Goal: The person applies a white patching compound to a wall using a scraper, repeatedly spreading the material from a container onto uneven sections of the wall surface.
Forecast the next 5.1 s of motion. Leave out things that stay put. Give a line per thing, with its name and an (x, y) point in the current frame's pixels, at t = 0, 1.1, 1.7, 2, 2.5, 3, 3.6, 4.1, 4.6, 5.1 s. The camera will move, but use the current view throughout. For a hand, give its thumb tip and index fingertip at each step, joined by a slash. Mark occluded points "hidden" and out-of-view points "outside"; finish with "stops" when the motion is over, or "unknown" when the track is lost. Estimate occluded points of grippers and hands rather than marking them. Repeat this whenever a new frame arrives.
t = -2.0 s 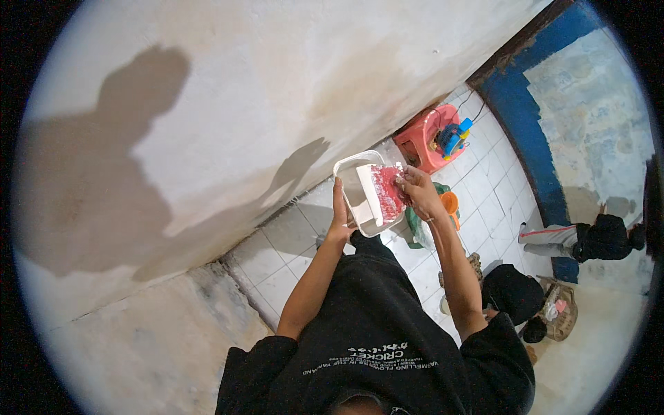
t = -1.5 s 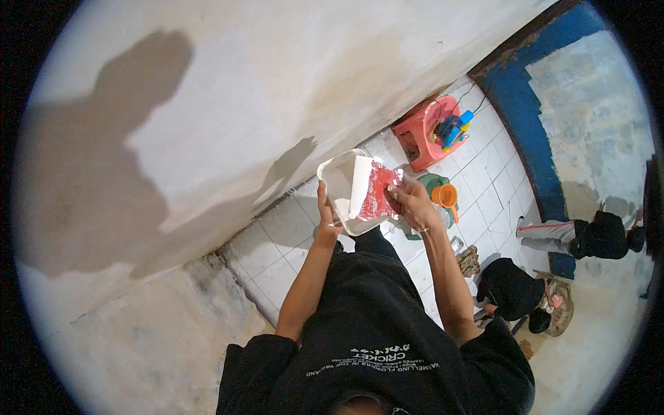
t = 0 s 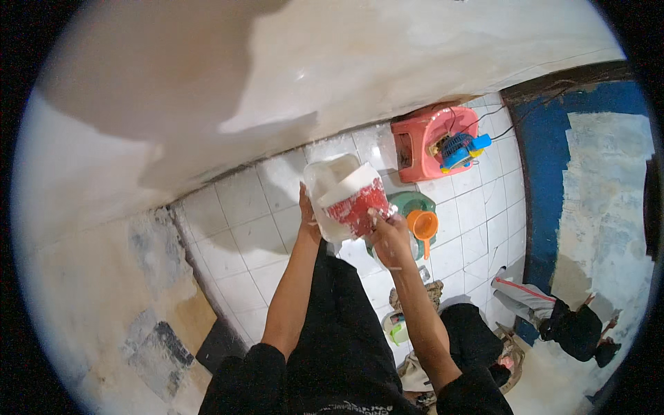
white plastic container: (338, 197) (302, 219) (313, 228) (320, 221) (333, 207) (332, 211) (334, 209) (337, 208) (337, 202) (328, 212)
red plastic scraper: (358, 202) (356, 144) (387, 106) (393, 111) (384, 119) (380, 112) (384, 132) (381, 116) (382, 113) (374, 130)
left hand: (298, 179)/(326, 170) (272, 224)/(296, 196) (283, 233)/(305, 209) (289, 226)/(313, 201) (302, 208)/(328, 189) (305, 209)/(332, 192) (306, 207)/(333, 191) (308, 204)/(336, 189) (310, 197)/(341, 185) (298, 209)/(327, 193)
right hand: (373, 210)/(369, 205) (367, 146)/(363, 142) (393, 102)/(387, 98) (402, 110)/(393, 106) (390, 110)/(382, 112) (394, 108)/(387, 105) (389, 138)/(389, 131) (385, 113)/(382, 109) (396, 114)/(390, 110) (385, 123)/(373, 123)

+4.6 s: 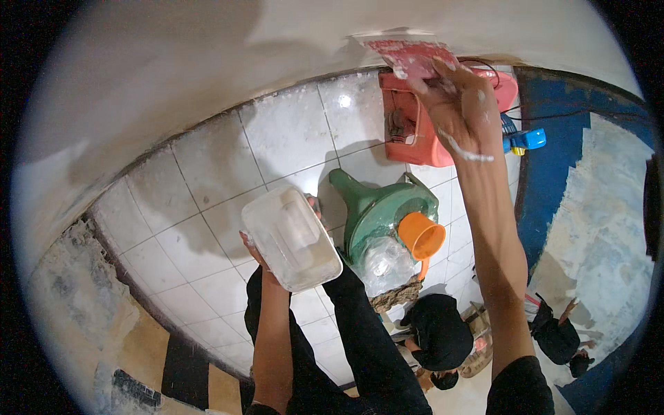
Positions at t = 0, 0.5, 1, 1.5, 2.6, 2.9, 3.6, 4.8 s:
white plastic container: (292, 238) (277, 249) (283, 246) (266, 250) (284, 248) (286, 246) (286, 247) (272, 251)
red plastic scraper: (408, 55) (361, 84) (375, 70) (357, 70) (339, 69) (345, 56) (378, 66) (399, 45)
left hand: (239, 236)/(298, 197) (222, 249)/(273, 208) (233, 249)/(281, 208) (217, 254)/(264, 209) (234, 250)/(286, 209) (235, 245)/(289, 207) (237, 244)/(289, 207) (223, 250)/(268, 211)
right hand: (444, 66)/(430, 52) (382, 75)/(360, 73) (396, 77)/(384, 67) (360, 63)/(353, 54) (343, 62)/(333, 54) (370, 68)/(356, 60) (388, 53)/(378, 49) (379, 60)/(379, 52)

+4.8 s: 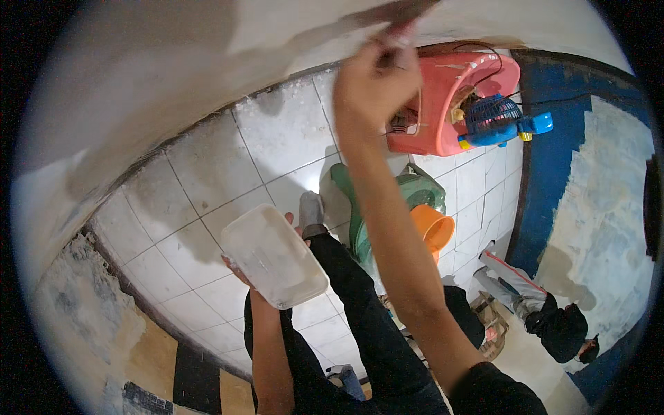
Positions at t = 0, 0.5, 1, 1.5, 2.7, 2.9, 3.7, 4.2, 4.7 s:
white plastic container: (274, 256) (255, 266) (261, 263) (265, 266) (268, 261) (272, 256) (274, 256) (275, 255) (279, 249)
red plastic scraper: (403, 25) (346, 101) (344, 77) (352, 68) (338, 80) (347, 85) (313, 74) (312, 69) (371, 62)
left hand: (221, 258)/(268, 213) (206, 273)/(244, 224) (213, 273)/(254, 223) (214, 275)/(255, 226) (214, 271)/(258, 222) (218, 263)/(266, 216) (223, 265)/(267, 218) (220, 262)/(267, 215) (224, 255)/(270, 213)
right hand: (380, 43)/(380, 34) (359, 109)/(357, 98) (359, 53)/(337, 52) (364, 56)/(353, 48) (346, 78)/(334, 73) (363, 83)/(345, 77) (327, 65)/(314, 61) (324, 58)/(310, 58) (379, 66)/(361, 55)

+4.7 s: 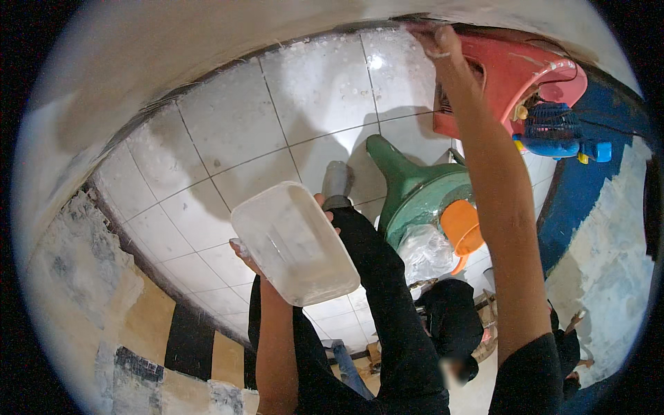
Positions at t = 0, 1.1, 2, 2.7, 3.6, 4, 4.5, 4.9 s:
white plastic container: (295, 243) (314, 245) (289, 257) (294, 253) (299, 250) (305, 249) stops
red plastic scraper: (421, 27) (518, 9) (353, 66) (372, 62) (410, 13) (495, 11) (428, 35) (437, 41)
left hand: (224, 248)/(285, 195) (251, 245)/(309, 199) (232, 258)/(281, 210) (236, 252)/(281, 209) (247, 252)/(295, 204) (248, 252)/(297, 205) (243, 251)/(298, 206) (244, 241)/(306, 198)
right hand: (431, 33)/(409, 18) (540, 14)/outside (355, 75)/(352, 59) (371, 61)/(371, 65) (441, 14)/(417, 17) (518, 16)/outside (436, 24)/(422, 22) (448, 39)/(436, 31)

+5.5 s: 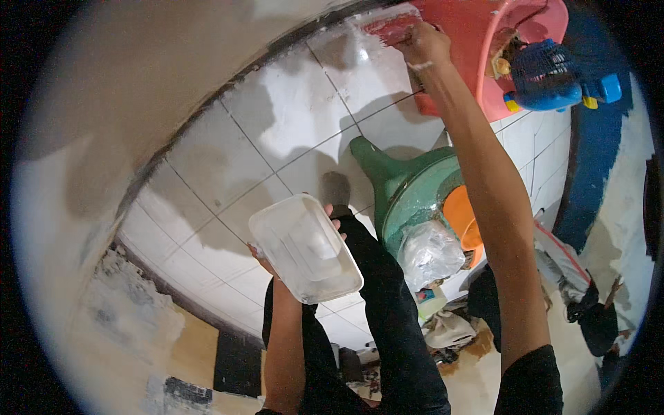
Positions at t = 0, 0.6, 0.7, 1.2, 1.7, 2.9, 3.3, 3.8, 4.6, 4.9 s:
white plastic container: (306, 248) (337, 268) (355, 271) (397, 387) (394, 402) (442, 393) (453, 379) (452, 345) (424, 363) (423, 366)
red plastic scraper: (392, 26) (531, 187) (542, 310) (414, 409) outside outside outside outside outside outside
left hand: (248, 244)/(303, 197) (323, 199)/(369, 200) (329, 200)/(396, 213) outside/(431, 287) outside/(397, 340) outside/(357, 349) outside/(367, 333) (349, 398)/(372, 307) outside/(339, 332) outside/(329, 332)
right hand: (415, 17)/(403, 14) (578, 212)/(569, 192) (576, 315)/(578, 298) (430, 411)/(455, 398) outside outside outside outside outside outside

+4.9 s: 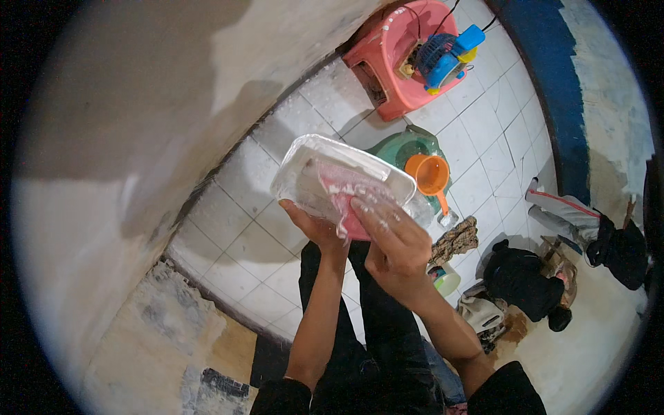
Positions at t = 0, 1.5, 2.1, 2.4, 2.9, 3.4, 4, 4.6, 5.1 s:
white plastic container: (343, 183) (344, 175) (369, 180) (365, 184) (360, 191) (350, 196) (362, 196) (360, 223) (382, 219)
red plastic scraper: (351, 197) (381, 192) (362, 182) (364, 191) (336, 215) (325, 218) (361, 203) (367, 227) (387, 214)
left hand: (280, 203)/(303, 169) (280, 194)/(296, 162) (308, 190)/(324, 165) (303, 187)/(324, 158) (294, 203)/(319, 166) (280, 210)/(303, 176) (301, 200)/(324, 177) (306, 218)/(329, 197) (340, 221)/(352, 205)
right hand: (374, 234)/(354, 204) (391, 214)/(382, 190) (381, 200)/(378, 187) (383, 209)/(377, 195) (364, 227)/(354, 209) (357, 237)/(349, 222) (377, 220)/(376, 205) (393, 235)/(399, 225) (467, 196)/(466, 196)

